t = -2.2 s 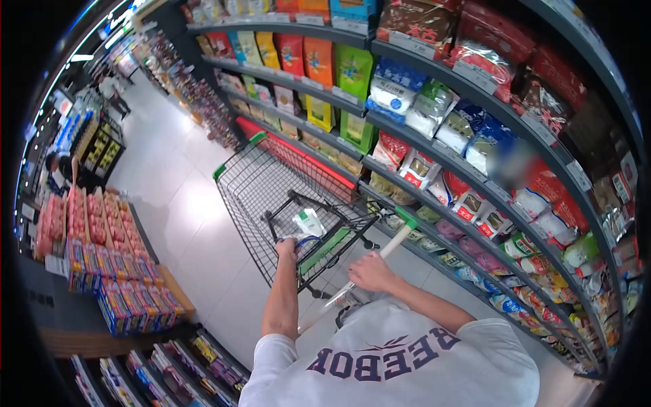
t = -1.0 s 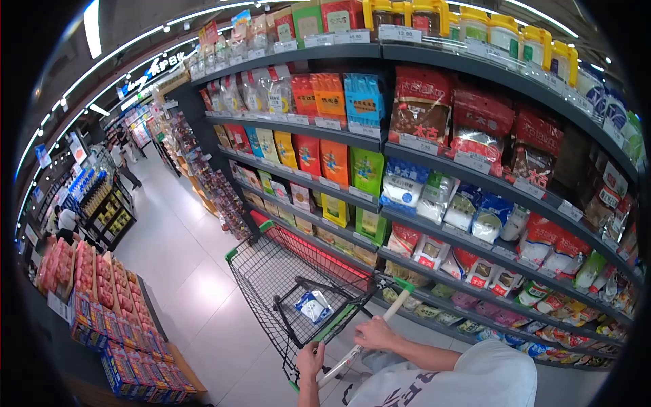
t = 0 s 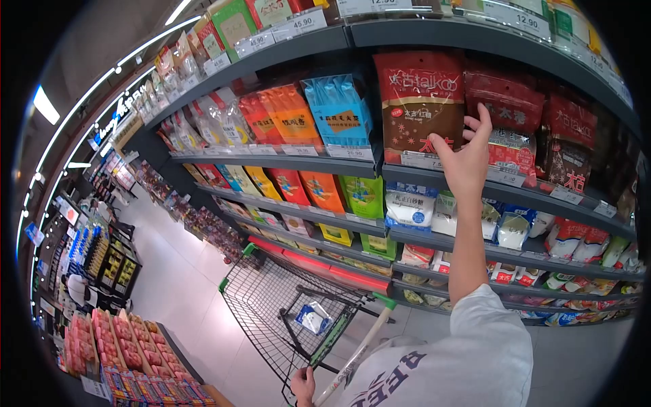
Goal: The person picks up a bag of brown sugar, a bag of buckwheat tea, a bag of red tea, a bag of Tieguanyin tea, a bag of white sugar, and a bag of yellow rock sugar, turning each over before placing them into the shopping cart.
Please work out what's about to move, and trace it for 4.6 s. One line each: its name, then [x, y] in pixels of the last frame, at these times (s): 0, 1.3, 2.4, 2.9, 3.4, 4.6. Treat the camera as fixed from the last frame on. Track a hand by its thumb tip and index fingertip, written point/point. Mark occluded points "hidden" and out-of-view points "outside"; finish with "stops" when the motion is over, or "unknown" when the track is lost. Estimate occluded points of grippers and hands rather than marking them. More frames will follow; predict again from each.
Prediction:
wire shopping cart with green trim: [295, 313] [261, 320] stops
red and brown bag of brown sugar: [422, 107] [296, 360] [273, 373] [267, 358] [279, 369] [302, 352]
left hand: [309, 368]/[307, 370] [288, 383]/[278, 371] [263, 401]/[259, 392] [281, 400]/[266, 387] [266, 395]/[262, 385] [284, 377]/[278, 372]
right hand: [436, 136]/[477, 107] [296, 363]/[296, 349] [276, 384]/[270, 373] [271, 381]/[264, 371] [275, 379]/[270, 375] [300, 358]/[296, 350]

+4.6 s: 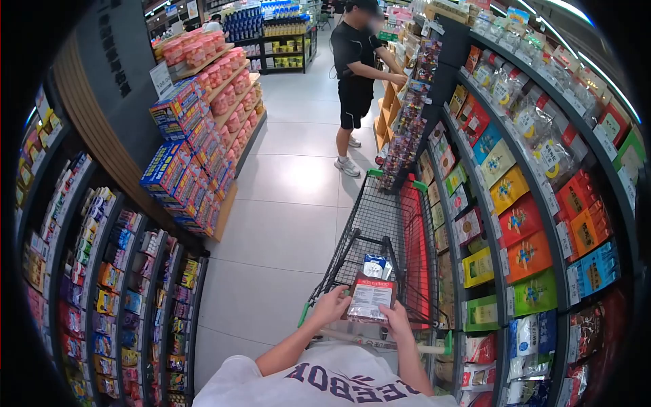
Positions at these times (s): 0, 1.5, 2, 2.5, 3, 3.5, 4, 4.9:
wire shopping cart with green trim: [384, 249] [367, 247] [368, 227] [370, 206] [362, 194] [333, 182] [328, 178] [344, 161]
red and brown bag of brown sugar: [371, 299] [355, 243] stops
left hand: [350, 301]/[346, 290] [312, 284]/[315, 280] [314, 262]/[315, 258] [307, 230]/[308, 226] [299, 217]/[298, 206] [273, 198]/[274, 189] [270, 181]/[275, 174] [279, 146]/[288, 143]
right hand: [378, 308]/[381, 298] [377, 300]/[383, 301] [372, 290]/[379, 288] [366, 265]/[370, 268] [355, 251]/[360, 256] [333, 245]/[339, 250] [323, 239]/[328, 245] [296, 198]/[299, 207]

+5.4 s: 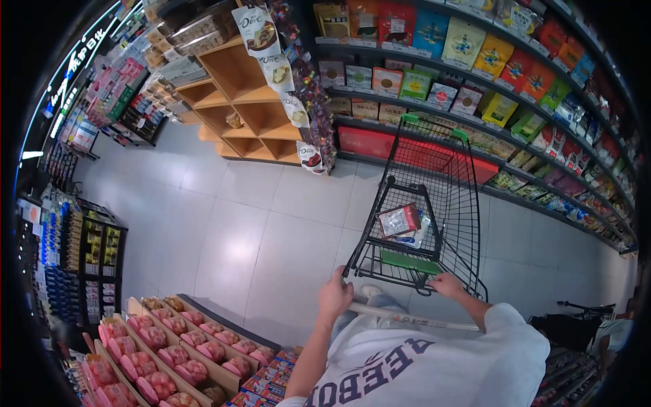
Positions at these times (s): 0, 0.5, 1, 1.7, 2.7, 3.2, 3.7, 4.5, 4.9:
wire shopping cart with green trim: [420, 209] [427, 216] [450, 212] [474, 196] [472, 186] [473, 190] [479, 214] stops
yellow bag of buckwheat tea: [332, 21] [332, 21] [332, 21] [332, 21] [337, 30] [359, 36] [440, 172] [462, 201] [457, 219]
left hand: [350, 285]/[343, 268] [331, 248]/[329, 237] [357, 193]/[356, 189] [398, 156]/[398, 156] [322, 21]/[320, 22] [355, 18]/[357, 16] [447, 137]/[449, 138] [454, 205]/[467, 198] [445, 205]/[457, 197]
right hand: [429, 284]/[435, 289] [413, 286]/[417, 291] [419, 265]/[422, 271] [449, 234]/[451, 240] [436, 196]/[443, 200] [440, 190]/[448, 192] [439, 163]/[446, 163] [467, 204]/[463, 194] [471, 224]/[467, 212]

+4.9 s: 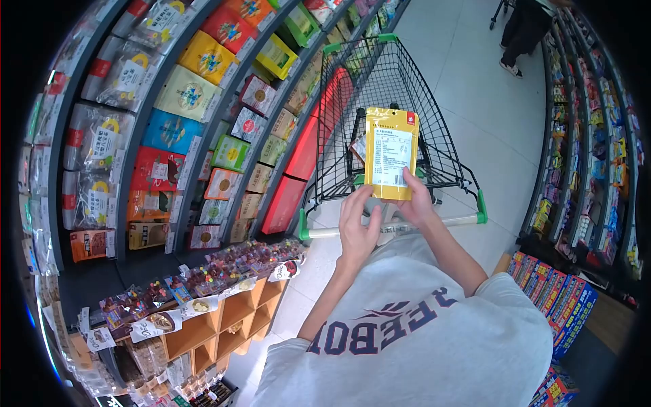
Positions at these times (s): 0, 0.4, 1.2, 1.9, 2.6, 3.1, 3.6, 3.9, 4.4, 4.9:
wire shopping cart with green trim: [392, 132] [392, 132] [392, 132] [375, 131] [371, 120] [372, 122] [371, 121] [364, 119] [355, 124] [350, 128]
yellow bag of buckwheat tea: [391, 154] [389, 153] [354, 160] [387, 158] [375, 145] stops
left hand: [377, 208]/[371, 189] [376, 206]/[365, 184] [378, 203]/[358, 178] [348, 206]/[341, 192] [344, 211]/[340, 208] [349, 213]/[346, 211] [349, 227]/[347, 214] [335, 225]/[335, 213] [311, 220]/[311, 208] [301, 217]/[302, 205]
right hand: [406, 167]/[389, 164] [406, 169]/[389, 164] [381, 199]/[372, 175] [386, 171]/[388, 157] [384, 166]/[386, 165] [381, 172]/[384, 173] [376, 145]/[373, 158] [361, 182]/[369, 174] [350, 169]/[353, 169] [335, 170]/[339, 170]

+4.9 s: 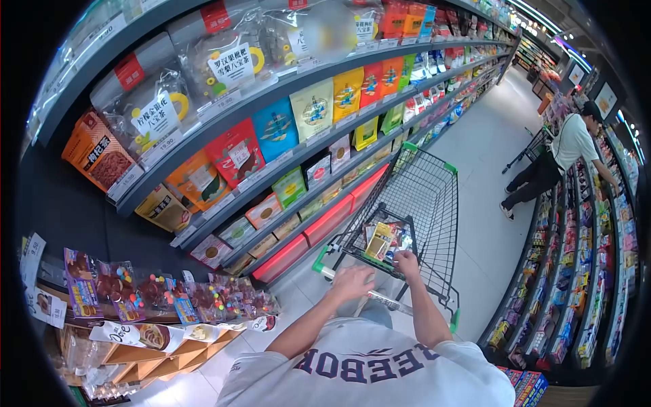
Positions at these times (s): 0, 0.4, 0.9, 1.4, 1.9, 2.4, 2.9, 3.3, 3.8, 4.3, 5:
red bag of Yunnan red tea: [236, 153] [236, 153] [236, 153] [236, 153] [236, 153] [236, 153] [236, 153] [236, 153] [236, 152] [244, 151] [334, 229]
left hand: [373, 284]/[372, 274] [371, 285]/[370, 274] [370, 288]/[369, 276] [369, 290]/[368, 277] [370, 288]/[368, 278] [370, 288]/[368, 278] [371, 288]/[369, 279] [371, 277]/[369, 268] [227, 165]/[208, 169] [224, 156]/[227, 158] [303, 217]/[308, 217]
right hand: [395, 254]/[395, 255] [395, 253]/[395, 254] [396, 253]/[396, 254] [394, 256]/[394, 257] [394, 256]/[393, 257] [393, 257]/[393, 258] [392, 258]/[393, 257] [393, 256]/[393, 257] [395, 255]/[394, 255] [394, 255]/[394, 255] [375, 250]/[372, 243]

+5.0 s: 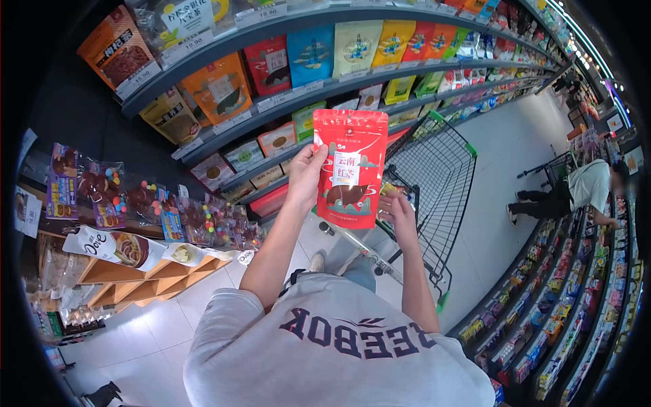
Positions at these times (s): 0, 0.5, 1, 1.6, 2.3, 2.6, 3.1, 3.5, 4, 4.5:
wire shopping cart with green trim: [422, 193] [422, 193] [422, 193] [422, 193] [422, 193] [422, 193] [419, 186] [416, 175] [431, 182] [445, 184]
red bag of Yunnan red tea: [350, 169] [365, 178] [347, 207] [358, 185] [399, 173] [388, 202] [386, 209] hidden hidden hidden
left hand: [323, 145]/[329, 147] [340, 172]/[347, 166] [348, 215]/[348, 193] [335, 202]/[321, 179] [380, 224]/[382, 206] [384, 238]/[388, 228] [385, 251]/[379, 245] [385, 245]/[372, 244] [387, 247]/[376, 245] [397, 229]/[393, 227]
right hand: [388, 201]/[386, 193] [378, 209]/[379, 197] [367, 214]/[371, 206] [368, 216]/[368, 208] [386, 213]/[392, 197] [423, 216]/[423, 214] [395, 220]/[400, 218] [413, 210]/[416, 206] [411, 229]/[415, 231] [430, 228]/[431, 229]

